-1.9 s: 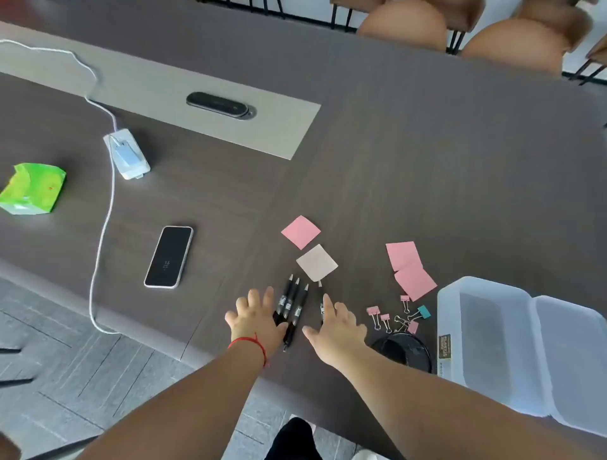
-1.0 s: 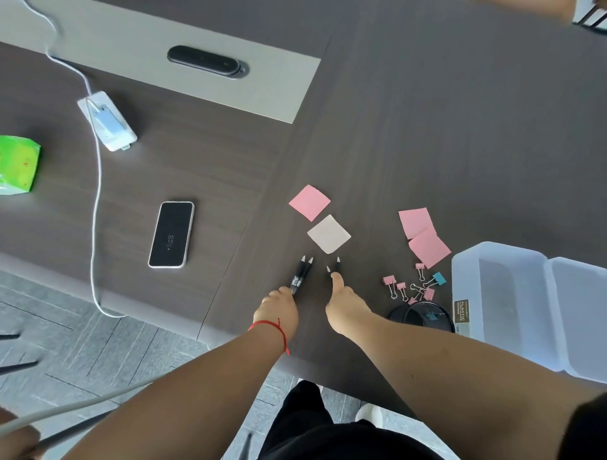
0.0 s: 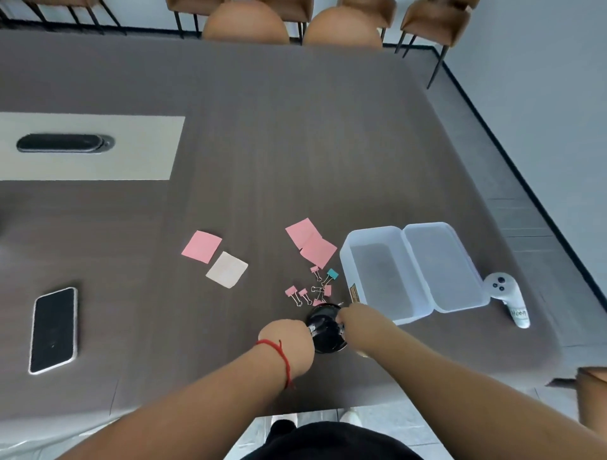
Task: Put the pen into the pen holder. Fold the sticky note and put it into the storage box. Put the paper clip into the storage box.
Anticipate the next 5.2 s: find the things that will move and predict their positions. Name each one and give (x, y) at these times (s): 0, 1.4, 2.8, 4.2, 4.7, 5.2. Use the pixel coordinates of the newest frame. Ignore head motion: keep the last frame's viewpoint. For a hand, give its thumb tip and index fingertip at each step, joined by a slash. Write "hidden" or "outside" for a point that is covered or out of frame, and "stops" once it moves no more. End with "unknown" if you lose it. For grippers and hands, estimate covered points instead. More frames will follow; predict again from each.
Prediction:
pale pink sticky note: (227, 269) (230, 268) (213, 257) hidden hidden hidden
pink sticky note: (202, 247) (202, 247) (200, 256) (368, 256) hidden hidden
pair of pink sticky notes: (311, 242) (305, 236) (298, 239) (367, 259) stops
left hand: (296, 339)/(294, 341) (226, 276)/(202, 278) (211, 265)/(203, 266) (364, 250)/(367, 249) (324, 238)/(323, 243) (299, 307)/(316, 269)
right hand: (350, 330)/(343, 327) (310, 253)/(308, 252) (310, 237)/(318, 229) (379, 260)/(378, 255) (353, 235)/(345, 221) (324, 291)/(323, 268)

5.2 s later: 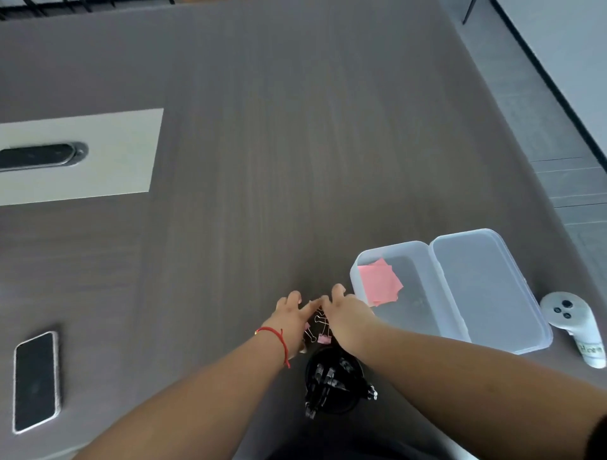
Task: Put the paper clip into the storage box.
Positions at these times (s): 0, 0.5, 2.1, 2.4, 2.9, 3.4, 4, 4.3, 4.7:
bunch of pink and teal binder clips: (317, 325) (318, 324) (401, 327) (409, 321) (408, 325) (400, 323) stops
pink binder clip: (324, 338) (324, 338) (324, 338) (324, 338) (326, 338) (328, 338) (423, 292) (409, 308) (407, 311)
left hand: (301, 347)/(320, 297) (309, 330)/(306, 312) (323, 306)/(321, 306) (412, 317)/(410, 311) (397, 321)/(398, 318) (324, 335)/(332, 321) (413, 294)/(404, 291) (399, 310)/(398, 302) (390, 298)/(399, 264)
right hand: (330, 328)/(329, 295) (327, 322)/(324, 306) (411, 330)/(407, 325) (414, 331)/(410, 320) (423, 333)/(414, 305) (400, 325)/(401, 301) (410, 318)/(404, 305) (432, 327)/(421, 306) (444, 307)/(431, 288)

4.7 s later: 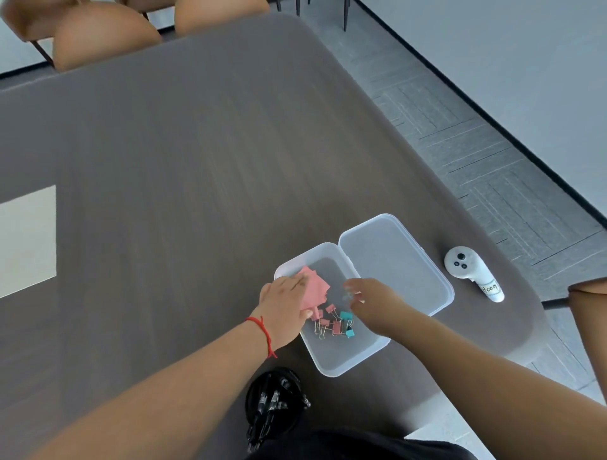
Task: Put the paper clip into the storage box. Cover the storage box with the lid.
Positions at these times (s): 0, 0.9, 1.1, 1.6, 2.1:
translucent storage box lid: (396, 266) (377, 274) (338, 290) (328, 305) (328, 307)
left hand: (308, 306)/(309, 272) (281, 297)/(299, 310) (288, 302)/(302, 315) (287, 311)/(296, 317) (287, 319)/(295, 318)
right hand: (353, 298)/(342, 283) (362, 258)/(367, 243) (309, 293)/(326, 263) (297, 321)/(288, 279) (297, 321)/(286, 274)

